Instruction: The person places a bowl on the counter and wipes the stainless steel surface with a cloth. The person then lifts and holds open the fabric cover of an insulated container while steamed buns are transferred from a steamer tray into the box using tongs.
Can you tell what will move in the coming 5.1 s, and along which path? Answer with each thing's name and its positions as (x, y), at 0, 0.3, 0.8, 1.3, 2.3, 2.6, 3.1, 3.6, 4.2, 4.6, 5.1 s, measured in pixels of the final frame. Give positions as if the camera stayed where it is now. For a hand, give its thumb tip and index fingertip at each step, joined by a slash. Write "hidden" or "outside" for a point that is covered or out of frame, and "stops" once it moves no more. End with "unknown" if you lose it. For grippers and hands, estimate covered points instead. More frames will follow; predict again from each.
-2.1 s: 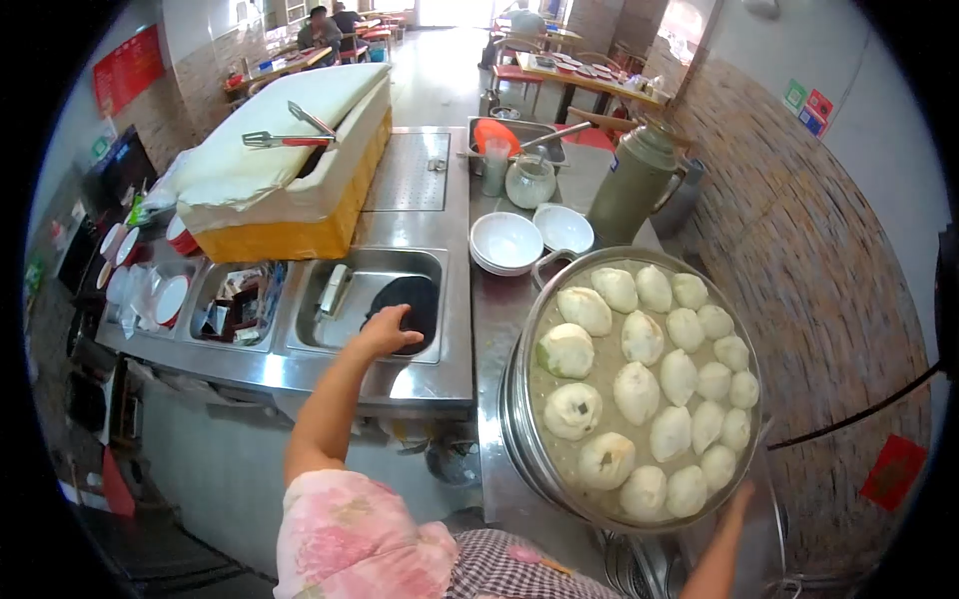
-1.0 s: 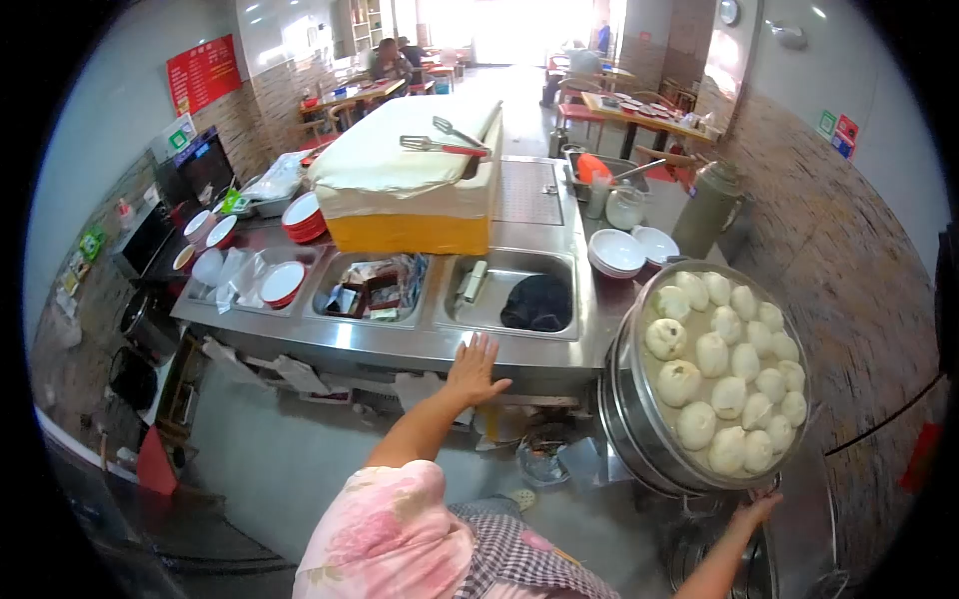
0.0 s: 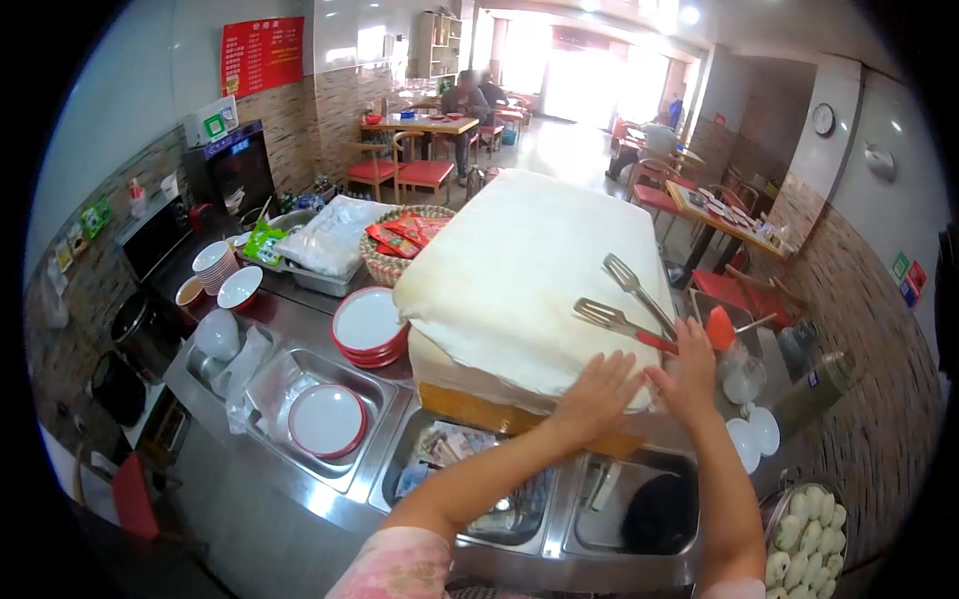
metal tongs with red grips: (637, 314) (634, 310) (634, 308) (631, 309) outside outside outside outside (787, 585) (730, 407) (600, 353)
white padded fabric cover: (532, 277) (532, 277) (532, 277) (532, 277) (532, 277) (532, 277) (532, 277) (532, 277) (516, 245) (497, 251) (467, 330)
steamed bun with filling showing: (778, 568) (778, 568) (778, 568) (778, 568) (778, 568) (778, 568) (778, 568) (824, 587) (819, 507) (683, 335) (566, 321)
left hand: (630, 414)/(641, 370) (624, 401)/(637, 370) (627, 408)/(639, 373) (632, 403)/(641, 373) (634, 401)/(645, 376) (637, 405)/(648, 378) (630, 401)/(640, 374) (633, 403)/(643, 376) (567, 324)/(566, 305) (487, 285)/(480, 258) (502, 299)/(474, 267)
right hand: (654, 367)/(682, 322) (631, 338)/(658, 303) (632, 339)/(663, 308) (635, 339)/(670, 310) outside unknown

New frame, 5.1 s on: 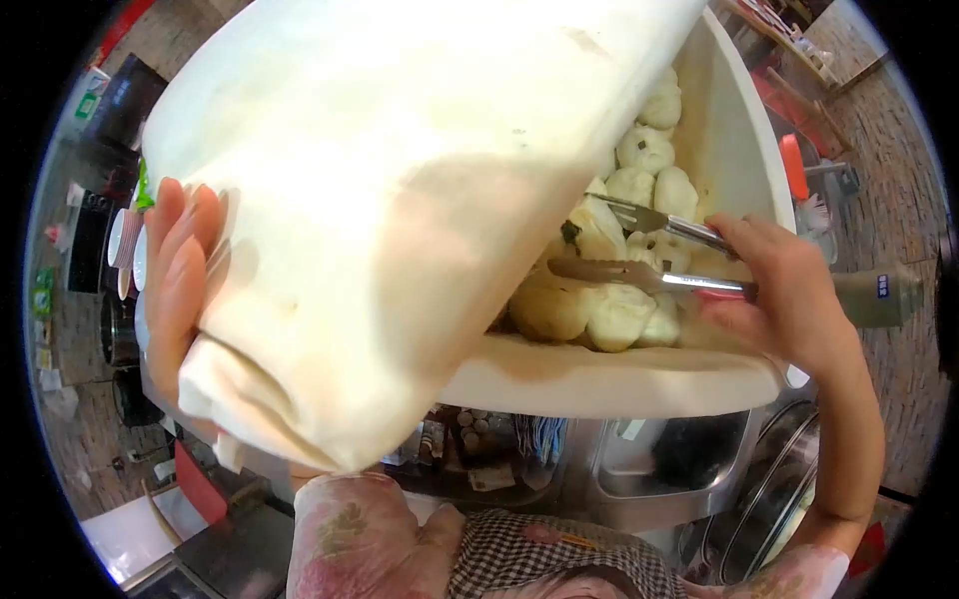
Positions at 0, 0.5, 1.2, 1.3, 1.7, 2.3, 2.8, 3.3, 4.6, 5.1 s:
metal tongs with red grips: (659, 252) (664, 226) (669, 221) (647, 213) (572, 231) (590, 225) (534, 218) (616, 201) (833, 245) (765, 530)
white padded fabric cover: (397, 195) (399, 204) (393, 207) (382, 200) (365, 121) (362, 110) (368, 125) (360, 125) (342, 63) outside
steamed bun with filling showing: (592, 232) (605, 217) (580, 200) (580, 200) (580, 200) (580, 200) (580, 200) (580, 200) hidden hidden
left hand: (343, 264)/(178, 239) (351, 275)/(168, 231) (396, 266)/(157, 236) (328, 273)/(140, 251) (182, 295)/(123, 234) (177, 271)/(123, 233) (166, 284)/(128, 230) (168, 308)/(126, 229) (180, 259)/(154, 222) (179, 255)/(196, 210)
right hand: (720, 311)/(721, 233) (717, 272)/(723, 210) (728, 268)/(726, 194) (713, 259)/(711, 188) (633, 246)/(634, 211) (642, 255)/(657, 225) (600, 252)/(602, 199) (677, 246)/(683, 178) (843, 326)/(874, 257) (742, 561)/(774, 541)

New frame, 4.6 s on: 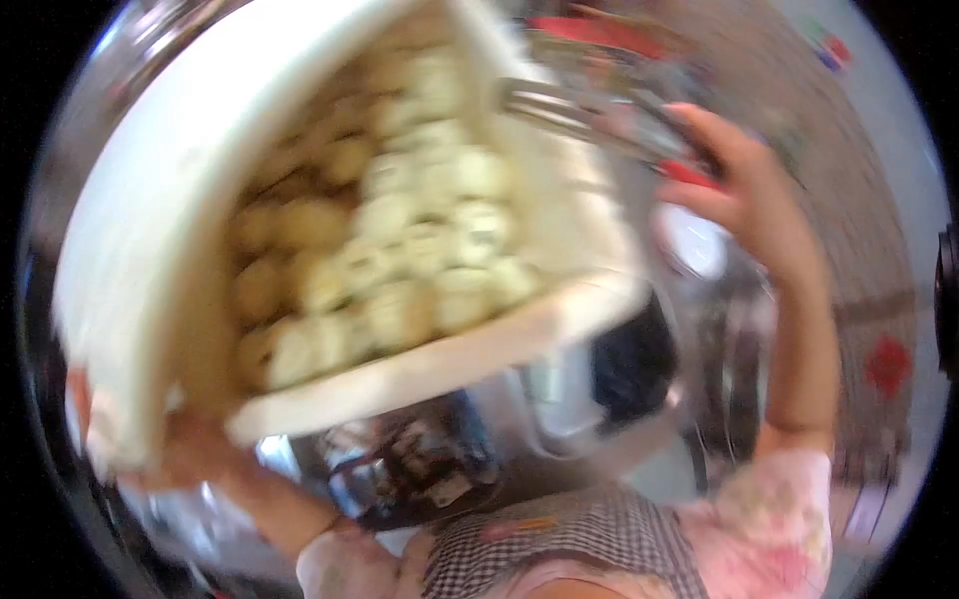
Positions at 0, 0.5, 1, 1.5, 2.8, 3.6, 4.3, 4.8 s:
metal tongs with red grips: (614, 127) (742, 416) (790, 427) (722, 285) hidden (746, 307) (447, 86) (717, 262)
white padded fabric cover: (172, 195) (261, 74) (242, 88) (162, 213) hidden (102, 222) (73, 248) (165, 137)
round steamed bun with green garnish: hidden (808, 410) (794, 399) (660, 235) hidden hidden hidden hidden
white steamed bun: hidden (818, 462) hidden hidden hidden (761, 328) (418, 92) hidden
left hand: (106, 394)/(87, 380) (107, 395)/(107, 363) (143, 348)/(108, 345) (134, 443)/(127, 386) unknown
right hand: (673, 195)/(671, 110) (737, 455)/(761, 420) (783, 456)/(804, 439) (752, 341)/(780, 277) unknown

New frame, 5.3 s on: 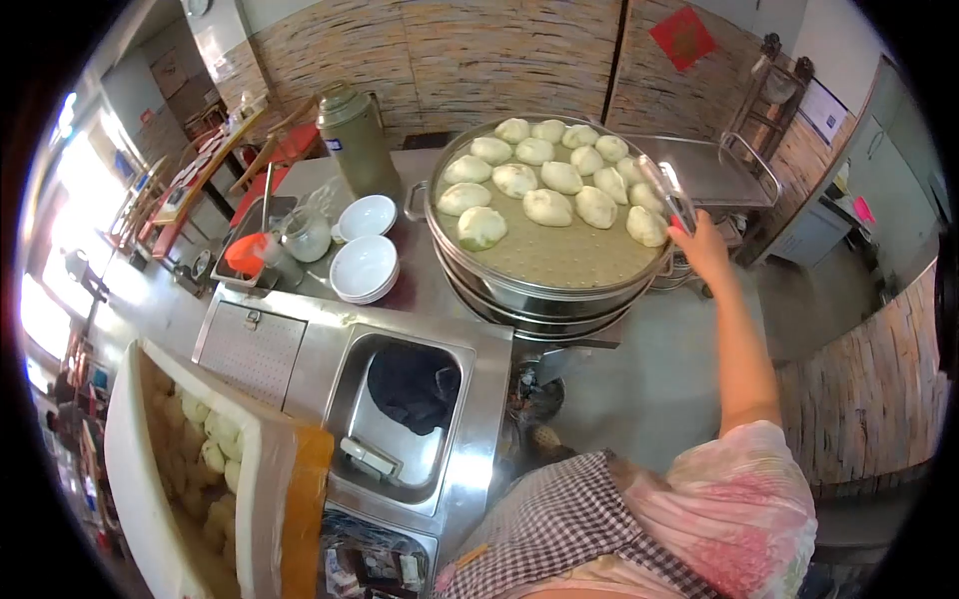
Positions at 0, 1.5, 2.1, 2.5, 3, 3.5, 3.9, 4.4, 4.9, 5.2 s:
metal tongs with red grips: hidden (592, 174) (160, 452) (165, 431) (174, 396) (592, 198) (664, 159) (630, 146) (491, 128) (177, 400)
white padded fabric cover: hidden (139, 535) (145, 575) (158, 576) (133, 546) (128, 467) (133, 449) (145, 487) (147, 521) (140, 541)
white steamed bun: (647, 196) (553, 138) (165, 460) hidden hidden hidden hidden hidden hidden hidden
white steamed bun: (631, 169) (521, 101) hidden hidden hidden hidden hidden hidden hidden hidden
white steamed bun: (611, 148) (611, 148) (611, 148) (611, 148) (611, 148) (611, 148) (611, 148) (612, 138) (447, 120) (180, 408)

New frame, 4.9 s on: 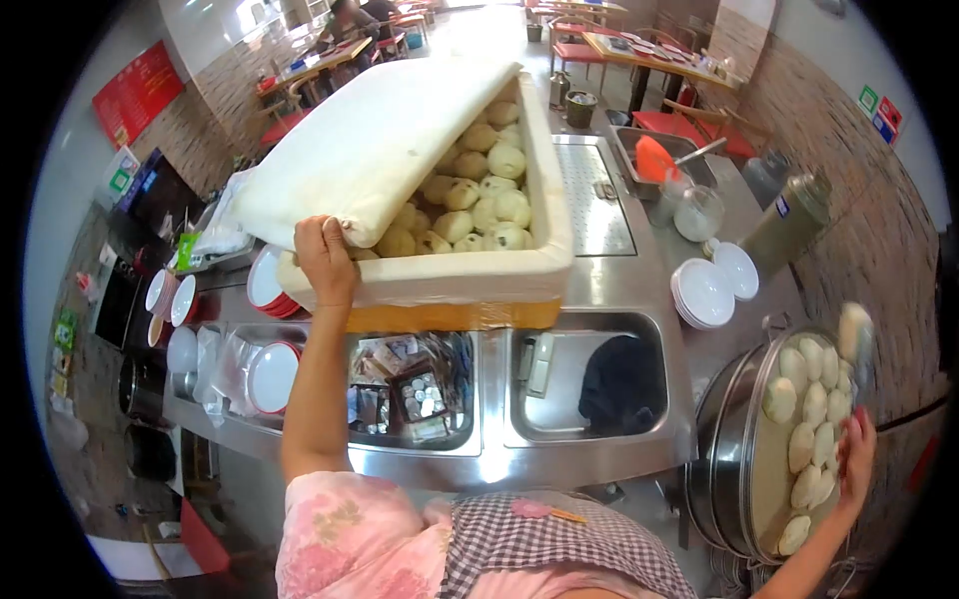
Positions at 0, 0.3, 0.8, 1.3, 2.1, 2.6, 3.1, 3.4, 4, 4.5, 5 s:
metal tongs with red grips: (860, 377) (552, 160) (521, 146) (792, 448) (794, 554) (793, 552) (799, 467) (623, 249) (422, 194) (657, 279) (816, 481)
white padded fabric cover: (372, 142) (336, 136) (348, 141) (405, 114) (446, 112) (450, 118) (374, 137) (324, 143) (314, 159) (385, 129) (411, 126)
white steamed bun: (854, 329) (517, 155) hidden hidden hidden hidden hidden hidden hidden hidden hidden
white steamed bun: (794, 535) (794, 535) (794, 535) (794, 535) (797, 531) (797, 525) (806, 421) (600, 226) hidden hidden hidden
left hand: (331, 219)/(332, 224) (287, 220)/(294, 222) (301, 224)/(307, 225) (319, 209)/(305, 209) (323, 211)/(320, 215) (341, 217)/(325, 221) (311, 212)/(314, 214) (267, 200)/(275, 199) (266, 218)/(275, 217) (284, 219)/(284, 215) (316, 221)/(312, 217)
right hand: (854, 421)/(857, 409) (591, 194)/(594, 169) (538, 183)/(565, 141) (773, 489)/(800, 473) (770, 585)/(802, 573) (768, 583)/(802, 571) (777, 506)/(808, 480) (649, 300)/(653, 243) (427, 208)/(462, 209) (653, 340)/(695, 302) (792, 511)/(822, 499)

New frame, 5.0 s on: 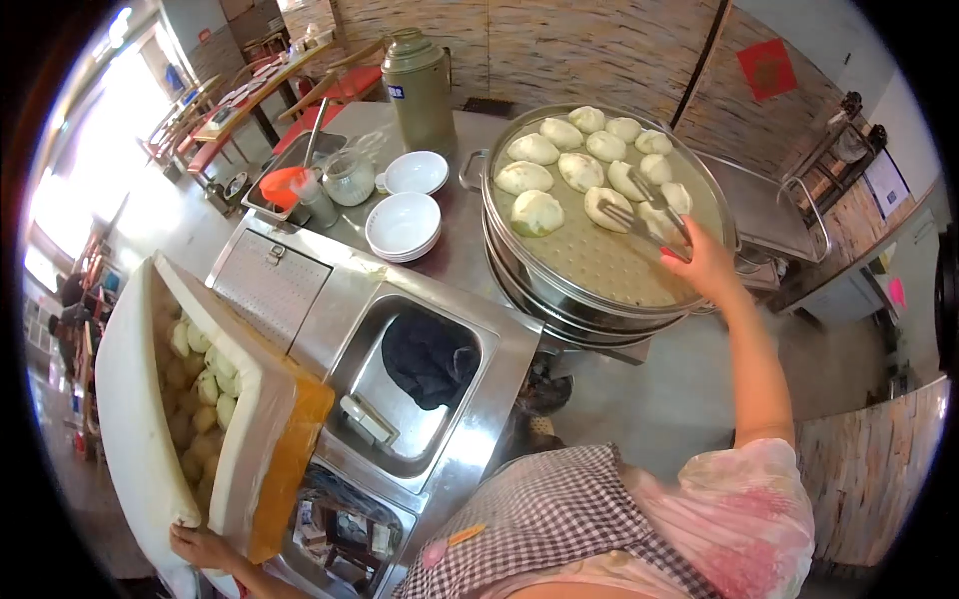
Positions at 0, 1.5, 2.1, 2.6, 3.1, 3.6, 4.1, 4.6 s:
metal tongs with red grips: (650, 217) (197, 370) (206, 375) (543, 91) (602, 189) (632, 199) (187, 365) hidden
white padded fabric cover: (132, 404) (143, 477) (155, 478) (140, 411) (136, 403) (131, 445) (101, 504) (116, 540)
steamed bun with green stain: (536, 213) (208, 389) (235, 420) (235, 420) (235, 420) (235, 420) (235, 420) hidden
oval pleated steamed bun: (607, 208) (607, 208) (607, 208) (607, 208) (607, 204) (620, 194) (215, 340) hidden
oval pleated steamed bun: (581, 171) (581, 171) (581, 171) (581, 171) (581, 171) (597, 154) (181, 322) hidden
right hand: (661, 261)/(678, 217) (219, 375)/(191, 348) (213, 370)/(189, 345) (562, 137)/(581, 107) (608, 224)/(637, 198) (626, 187)/(622, 202) (185, 362)/(207, 374) (153, 401)/(168, 399)

